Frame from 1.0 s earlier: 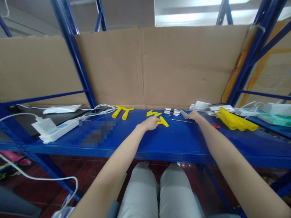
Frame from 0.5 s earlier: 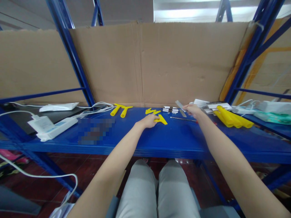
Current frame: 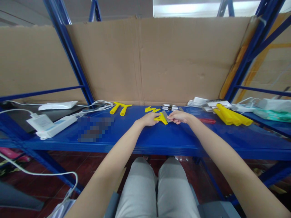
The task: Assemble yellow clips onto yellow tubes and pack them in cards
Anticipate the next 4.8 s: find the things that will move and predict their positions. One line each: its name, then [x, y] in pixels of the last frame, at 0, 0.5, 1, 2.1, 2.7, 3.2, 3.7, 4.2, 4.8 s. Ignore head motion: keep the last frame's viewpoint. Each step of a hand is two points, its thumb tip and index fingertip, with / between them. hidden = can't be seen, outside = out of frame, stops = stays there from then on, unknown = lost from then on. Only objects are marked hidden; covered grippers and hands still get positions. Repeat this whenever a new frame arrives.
yellow T-shaped scraper handle: [161, 118] [161, 118] [161, 117] [162, 115] [161, 113] stops
left hand: [158, 122]/[162, 116] [158, 120]/[163, 113] [158, 120]/[163, 111] [158, 117]/[165, 112] [157, 116]/[163, 112] [158, 116]/[165, 112] [158, 117]/[166, 111] [158, 116]/[166, 110] [158, 116]/[166, 112]
right hand: [163, 118]/[170, 118] [162, 118]/[169, 120] [163, 118]/[170, 120] [164, 115]/[168, 117] [164, 115]/[166, 116] [163, 114]/[167, 115] [166, 111]/[170, 112] stops

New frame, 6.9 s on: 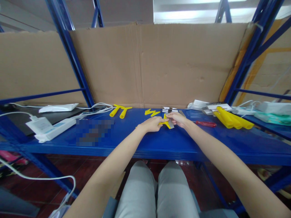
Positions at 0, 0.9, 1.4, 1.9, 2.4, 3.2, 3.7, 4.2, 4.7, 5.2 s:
yellow T-shaped scraper handle: [165, 123] [162, 118] [160, 115] [160, 115] [161, 115] [160, 115] [161, 116] [161, 119] [156, 118] [144, 112]
flat metal scraper blade: [170, 122] [166, 116] [163, 114] [163, 114] [165, 111] [164, 113] [164, 114] [163, 117] [159, 115] [147, 109]
left hand: [162, 125]/[170, 119] [158, 120]/[165, 116] [156, 118]/[162, 114] [156, 118]/[162, 113] [156, 119]/[163, 110] [156, 119]/[163, 114] [157, 119]/[165, 116] [157, 121]/[164, 117] [152, 120]/[159, 115] [144, 116]/[146, 108]
right hand: [163, 115]/[168, 117] [162, 115]/[168, 117] [163, 119]/[168, 119] [163, 119]/[168, 120] [166, 116]/[170, 117] [164, 119]/[168, 120] [163, 118]/[167, 119] [163, 120]/[167, 121] [169, 115]/[168, 116] [158, 114]/[154, 114]

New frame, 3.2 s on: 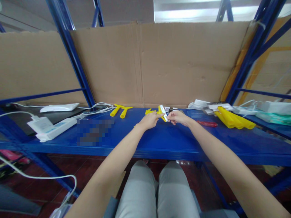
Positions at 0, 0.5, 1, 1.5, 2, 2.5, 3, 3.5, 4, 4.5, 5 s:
yellow T-shaped scraper handle: [161, 114] [162, 116] [161, 119] [156, 117] [145, 111] [145, 113] [145, 113] [151, 116] [161, 121] stops
flat metal scraper blade: [164, 113] [165, 114] [164, 117] [159, 115] [148, 108] [147, 110] [148, 110] [154, 113] [164, 117] [163, 116] hidden
yellow plastic clip plate: [155, 113] [155, 113] [155, 113] [155, 113] [155, 113] [155, 119] [157, 124] [164, 113] [167, 117] [166, 117] [165, 117]
left hand: [157, 118]/[163, 114] [157, 119]/[165, 116] [158, 121]/[165, 117] [153, 120]/[159, 115] [144, 115]/[146, 108] [144, 116]/[146, 110] [145, 118]/[148, 110] [150, 119]/[155, 113] [158, 123]/[166, 119] [158, 123]/[165, 120] [158, 122]/[163, 118]
right hand: [165, 118]/[169, 120] [164, 117]/[168, 119] [164, 120]/[167, 121] [170, 115]/[168, 116] [158, 114]/[154, 114] [159, 120]/[156, 121] [158, 122]/[158, 124] [162, 112]/[160, 113] [166, 113]/[166, 112] [165, 113]/[163, 113] [163, 112]/[163, 113]

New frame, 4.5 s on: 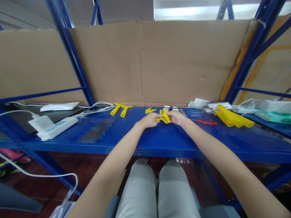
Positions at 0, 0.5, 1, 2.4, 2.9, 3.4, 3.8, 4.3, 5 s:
left hand: [158, 121]/[165, 118] [158, 121]/[163, 117] [159, 121]/[161, 114] unknown
right hand: [165, 112]/[163, 112] [163, 111]/[163, 112] [162, 112]/[164, 113] [163, 113]/[163, 113] [162, 113]/[163, 113] [169, 109]/[169, 112] [174, 114]/[172, 115] [173, 114]/[171, 115] [172, 115]/[168, 113]

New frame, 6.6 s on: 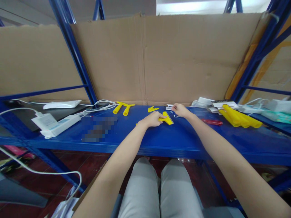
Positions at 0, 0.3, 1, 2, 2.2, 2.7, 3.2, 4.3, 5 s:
yellow T-shaped scraper handle: [165, 120] [165, 120] [165, 120] [166, 120] [166, 119] [165, 119] [165, 119] [165, 117] [152, 118]
yellow plastic clip plate: [168, 118] [168, 119] [169, 120] [169, 119] [170, 119] [169, 120] [169, 119] [169, 115] [158, 106]
right hand: [172, 109]/[170, 110] [167, 113]/[164, 113] [170, 114]/[166, 117] [167, 114]/[167, 116] [165, 115]/[166, 116] [164, 116]/[164, 116] [166, 115]/[165, 115] [167, 112]/[168, 112] [182, 113]/[178, 112]

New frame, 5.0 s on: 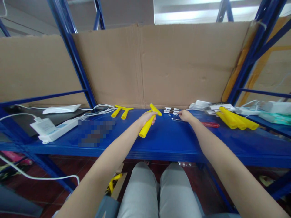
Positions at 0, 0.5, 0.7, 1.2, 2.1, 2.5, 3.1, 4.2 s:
yellow T-shaped scraper handle: [150, 122] [150, 126] stops
yellow plastic clip plate: [156, 110] [156, 114] stops
left hand: [157, 113]/[157, 115] [159, 120]/[157, 119] [158, 120]/[157, 119] [158, 121]/[158, 120] [158, 122]/[158, 120] [159, 121]/[158, 120] [157, 121]/[155, 117] [157, 119]/[156, 116]
right hand: [180, 116]/[176, 114] [180, 116]/[176, 115] [179, 116]/[176, 116] [178, 116]/[176, 118] [164, 113]/[168, 116] [163, 115]/[165, 118] stops

